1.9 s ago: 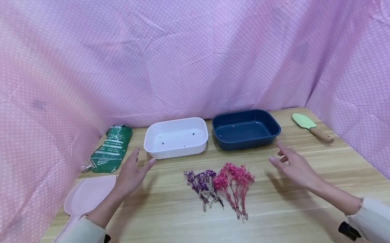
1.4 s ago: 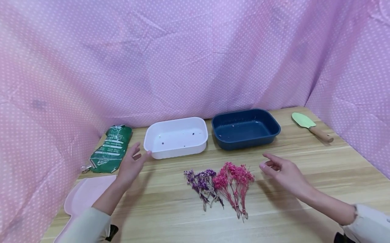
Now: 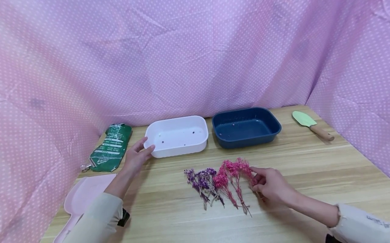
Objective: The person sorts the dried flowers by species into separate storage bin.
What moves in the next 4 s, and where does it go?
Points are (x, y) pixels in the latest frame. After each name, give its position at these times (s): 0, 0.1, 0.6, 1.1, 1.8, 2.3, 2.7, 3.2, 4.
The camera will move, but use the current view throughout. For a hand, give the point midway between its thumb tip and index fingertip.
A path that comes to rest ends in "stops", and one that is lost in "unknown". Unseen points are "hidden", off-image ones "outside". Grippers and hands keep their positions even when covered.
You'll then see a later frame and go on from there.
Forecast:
pink dried flower sprig: (249, 174) (251, 171) (246, 160) (227, 143) (202, 112) (191, 119) (181, 136) stops
right hand: (252, 180) (254, 178) (251, 170) (231, 149) (205, 117) (193, 123) (192, 125) (210, 126) (238, 147)

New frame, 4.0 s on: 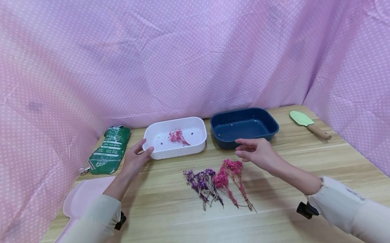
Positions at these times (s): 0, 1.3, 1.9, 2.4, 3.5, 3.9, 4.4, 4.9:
pink dried flower sprig: (236, 177) (236, 177) (237, 173) (240, 163) (240, 163) (235, 171) (241, 164) (233, 168)
right hand: (236, 147) (236, 182) (245, 184) (246, 171) (244, 169) (240, 178) (246, 172) (240, 174)

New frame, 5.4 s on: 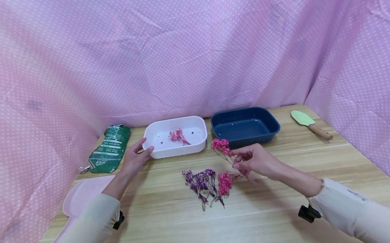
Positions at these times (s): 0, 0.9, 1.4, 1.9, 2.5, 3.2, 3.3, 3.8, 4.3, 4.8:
pink dried flower sprig: (228, 154) (207, 130) (193, 114) (186, 116) (183, 131) stops
right hand: (231, 161) (206, 135) (191, 118) (186, 120) (188, 127) (217, 144) (222, 145) (236, 158) (232, 177) (235, 178)

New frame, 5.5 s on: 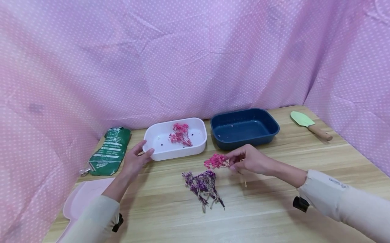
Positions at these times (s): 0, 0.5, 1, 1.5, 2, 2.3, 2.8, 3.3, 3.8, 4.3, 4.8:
pink dried flower sprig: (222, 163) (212, 146) (204, 130) (189, 122) (187, 131) (189, 135) stops
left hand: (145, 145) (145, 145) (146, 145) (146, 144) (146, 144) (146, 144) (146, 145) (145, 144) (134, 156) (153, 168) (170, 180)
right hand: (226, 164) (217, 150) (206, 133) (191, 124) (189, 125) (194, 123) (233, 137) (257, 149) (269, 149) (276, 146) (287, 131)

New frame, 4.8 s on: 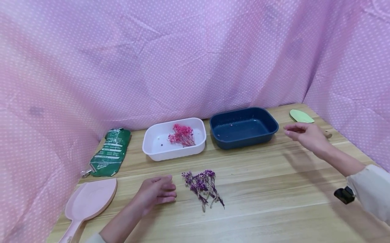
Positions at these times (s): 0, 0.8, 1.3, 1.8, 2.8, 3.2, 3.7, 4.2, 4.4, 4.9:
purple dried flower sprig: (193, 185) (193, 185) (193, 185) (192, 184) (187, 181) (193, 174) (198, 159) (213, 135) (218, 131) (222, 126)
left hand: (169, 180) (177, 185) (181, 187) (188, 185) (189, 179) (192, 170) (198, 154) (213, 131) (216, 127) (217, 120)
right hand: (286, 130) (277, 116) (274, 120) stops

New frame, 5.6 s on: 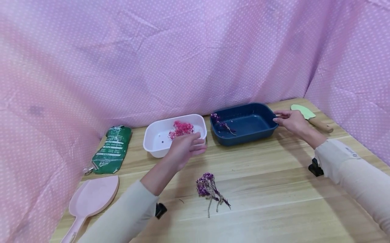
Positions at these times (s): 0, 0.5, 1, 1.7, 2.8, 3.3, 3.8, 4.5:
purple dried flower sprig: (204, 190) (204, 190) (204, 190) (201, 196) (198, 178) (206, 167) (211, 143) (221, 120)
left hand: (199, 135) (185, 164) (196, 190) (204, 199) (204, 180) (211, 166) (216, 144) (225, 119)

